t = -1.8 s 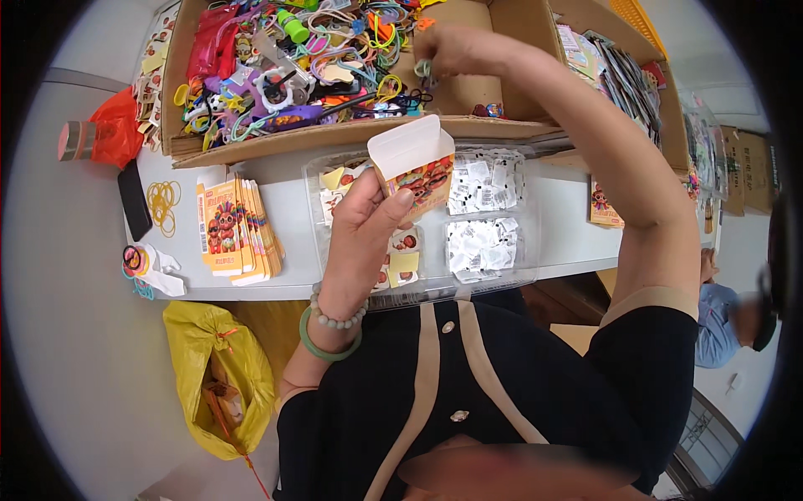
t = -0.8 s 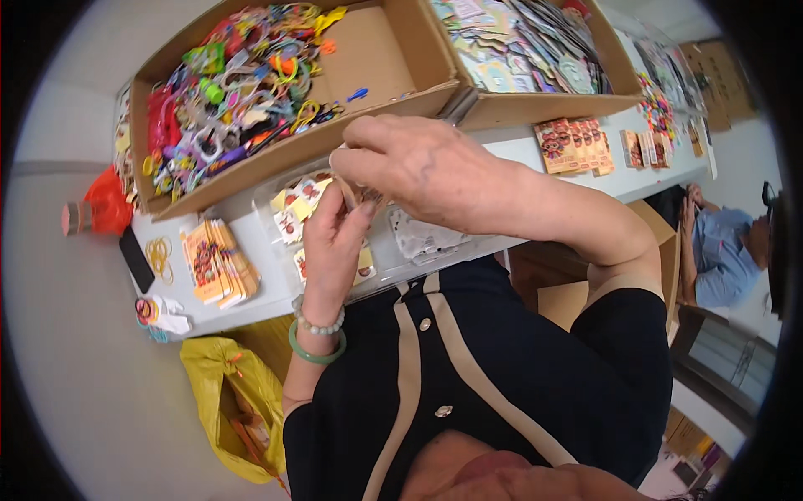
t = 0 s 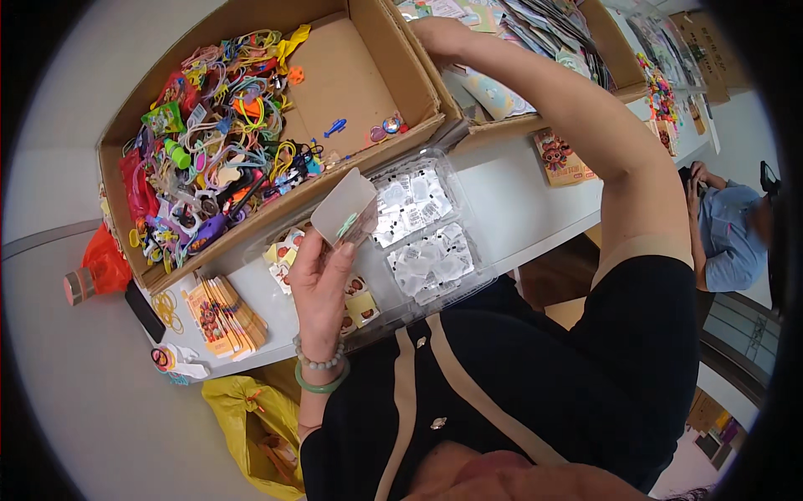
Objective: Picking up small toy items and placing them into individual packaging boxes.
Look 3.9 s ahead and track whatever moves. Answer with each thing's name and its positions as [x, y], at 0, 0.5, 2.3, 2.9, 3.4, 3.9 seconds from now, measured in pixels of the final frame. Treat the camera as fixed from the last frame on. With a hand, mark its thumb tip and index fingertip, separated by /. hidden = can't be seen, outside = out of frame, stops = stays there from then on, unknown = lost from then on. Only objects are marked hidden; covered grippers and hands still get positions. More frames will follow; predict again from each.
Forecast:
orange printed packaging box: [349, 215] [370, 215] [314, 278] [286, 285] [280, 284] [328, 264]
small toy with pale green loop: [348, 225] [365, 233] hidden hidden hidden hidden
small yellow-backed sticker: hidden hidden [350, 318] [341, 297] [315, 283] hidden
left hand: [351, 245]/[338, 212] [364, 256]/[358, 233] [317, 301]/[305, 276] [284, 307]/[274, 280] [281, 304]/[270, 279] [335, 295]/[327, 263]
right hand: [402, 52]/[401, 38] [423, 96]/[388, 62] [357, 261]/[343, 260] [362, 278]/[350, 276] [343, 273]/[340, 264] [354, 268]/[342, 257]

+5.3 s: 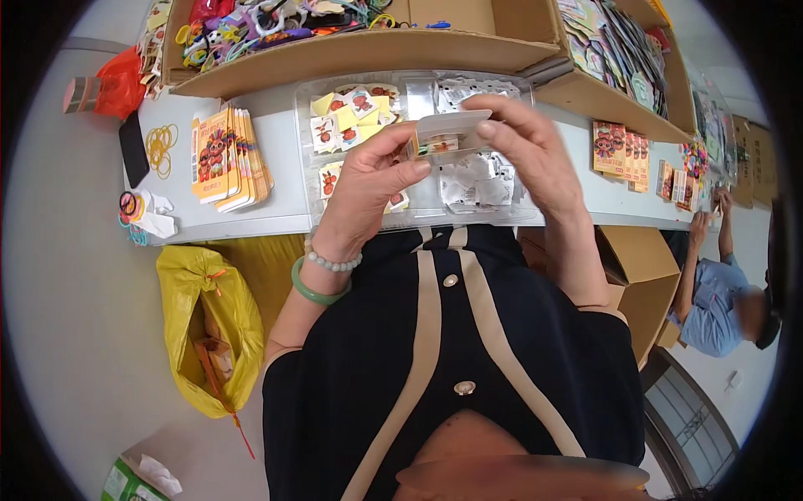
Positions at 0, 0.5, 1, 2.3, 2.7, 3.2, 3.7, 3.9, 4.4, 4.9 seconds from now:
orange printed packaging box: [447, 137] [429, 154] [443, 175] [435, 165] [429, 153] [434, 162] [445, 164] [444, 160] [442, 154] [440, 166]
left hand: [426, 165]/[429, 131] [410, 155]/[424, 144] [429, 160]/[439, 144] [425, 145]/[433, 132] [412, 139]/[419, 128] [416, 144]/[421, 130] [435, 159]/[434, 135] [436, 163]/[435, 138] [428, 153]/[431, 131] [429, 147]/[434, 131]
right hand: [482, 125]/[471, 114] [449, 151]/[433, 135] [463, 156]/[451, 130] [455, 147]/[435, 128] [465, 141]/[448, 118] [470, 140]/[452, 125] [476, 147]/[467, 127] [459, 147]/[444, 126] [453, 130]/[435, 114] [458, 141]/[446, 113]

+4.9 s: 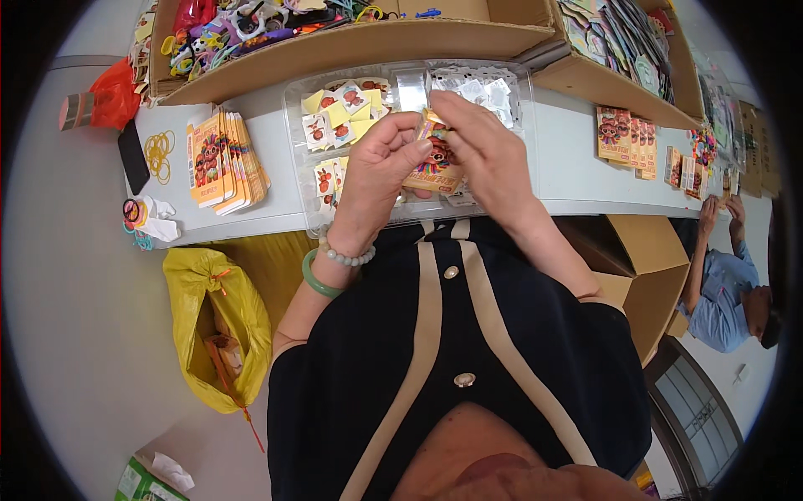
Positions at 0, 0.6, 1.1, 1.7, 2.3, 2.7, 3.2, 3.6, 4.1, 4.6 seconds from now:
orange printed packaging box: [435, 158] [436, 158] [434, 154] [437, 151] [602, 137] [592, 135] stops
orange printed packaging box: [207, 159] [207, 159] [207, 159] [207, 159] [207, 159] [196, 146] [380, 140] [396, 170] [410, 168] [420, 152]
left hand: [423, 139]/[429, 121] [418, 135]/[425, 123] [417, 133]/[424, 121] [424, 136]/[420, 98] [275, 129]/[249, 102] [228, 151]/[175, 153] [383, 169]/[327, 117] [362, 145]/[390, 132] [416, 185]/[410, 126] [371, 128]/[401, 118]
right hand: [453, 132]/[439, 103] [476, 135]/[450, 116] [465, 131]/[445, 112] [460, 135]/[446, 110] [613, 114]/[625, 94] [533, 109]/[529, 91] [414, 150]/[398, 133] [412, 147]/[407, 102] [427, 198]/[427, 177] [461, 152]/[433, 122]

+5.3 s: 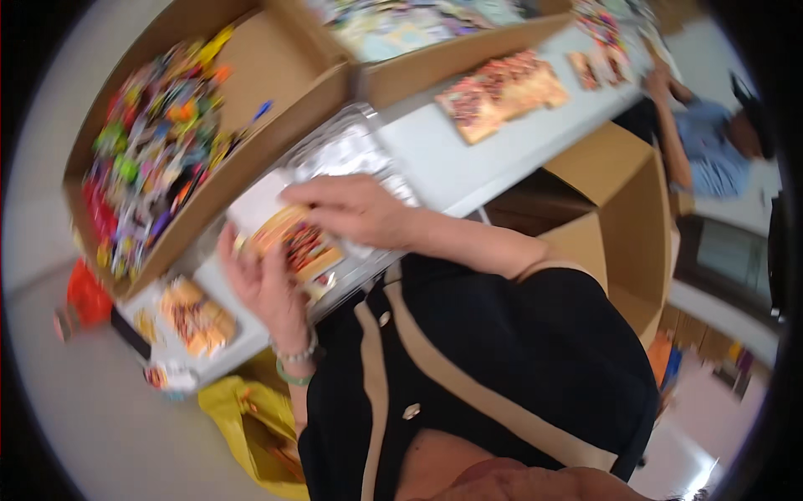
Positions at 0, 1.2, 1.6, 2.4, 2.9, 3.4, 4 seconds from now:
orange printed packaging box: [292, 238] [311, 247] [315, 254] [310, 254] [329, 257] [280, 215] [296, 213]
left hand: [275, 243]/[236, 224] [304, 241]/[257, 210] [301, 239]/[260, 207] [284, 233]/[264, 206] [284, 231]/[281, 212] [279, 232]/[269, 204] [301, 232]/[286, 201]
right hand: [311, 218]/[288, 191] [318, 226]/[304, 216] [317, 217]/[301, 209] [324, 226]/[301, 210] [341, 217]/[303, 224] [357, 41]/[350, 23] outside

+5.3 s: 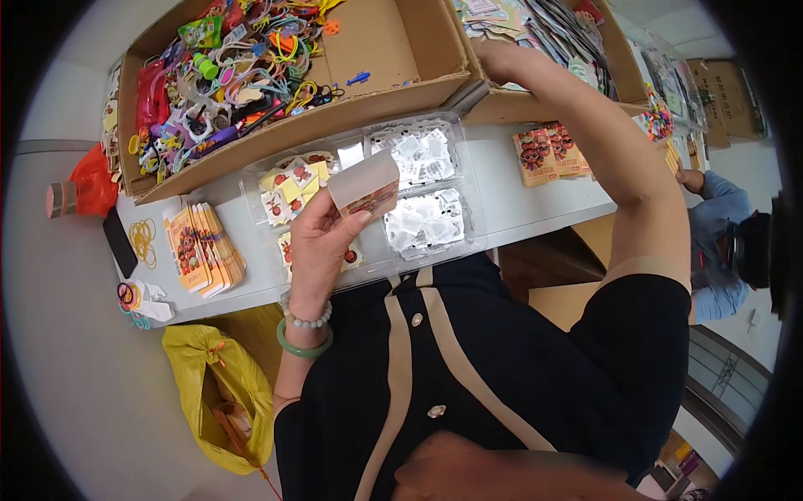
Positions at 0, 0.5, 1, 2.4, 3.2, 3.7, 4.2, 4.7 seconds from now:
orange printed packaging box: [368, 189] [355, 191] [373, 186] [358, 196] [341, 187] [346, 197] [320, 191] [316, 210]
rectangular pastel picture card: hidden [505, 50] [372, 171] [360, 189] hidden hidden [316, 190] [302, 194]
small black toy with cord: [324, 94] [324, 94] hidden [335, 65] [313, 191] hidden hidden hidden
left hand: [364, 214]/[356, 182] [358, 215]/[348, 181] [372, 224]/[367, 200] [355, 220]/[352, 194] [348, 215]/[343, 193] [350, 224]/[345, 200] [328, 220]/[314, 194] [328, 225]/[310, 189]
right hand: [476, 68]/[455, 49] [531, 49]/[524, 37] [410, 147]/[392, 133] [357, 53]/[354, 52] [358, 164]/[341, 161] [371, 197]/[349, 178] [418, 174]/[409, 167] [402, 165]/[399, 156]

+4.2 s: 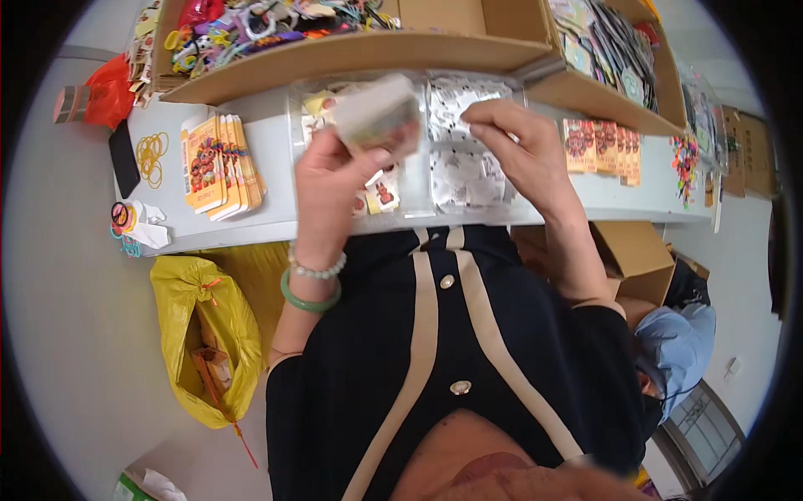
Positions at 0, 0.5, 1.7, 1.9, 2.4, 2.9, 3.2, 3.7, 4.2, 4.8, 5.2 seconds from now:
orange printed packaging box: [379, 120] [369, 139] [397, 147] [340, 120] [299, 127] [394, 136] [410, 143] [419, 137] [422, 143] [421, 139] [426, 165]
rectangular pastel picture card: [375, 118] [358, 118] [340, 112] [337, 111] [290, 116] [399, 125] [406, 128] [418, 132] [420, 143] [416, 141] [428, 148]
small cartoon sticker: hidden hidden hidden [381, 169] [359, 180] [390, 163] [421, 147] hidden hidden hidden hidden
left hand: [381, 151]/[370, 122] [382, 156]/[365, 117] [405, 179]/[405, 155] [351, 158]/[341, 126] [308, 151]/[293, 124] [392, 169]/[390, 135] [408, 170]/[408, 134] [417, 171]/[415, 136] [422, 171]/[409, 133] [418, 166]/[404, 131] [402, 148]/[408, 132]
right hand: [483, 128]/[474, 119] [456, 121]/[454, 111] [449, 145]/[423, 135] [436, 120]/[418, 108] [388, 173]/[373, 163] [440, 133]/[438, 127] [449, 137]/[444, 132] [470, 129]/[461, 105] [457, 132]/[432, 129] [440, 128]/[431, 128] [448, 140]/[419, 124]

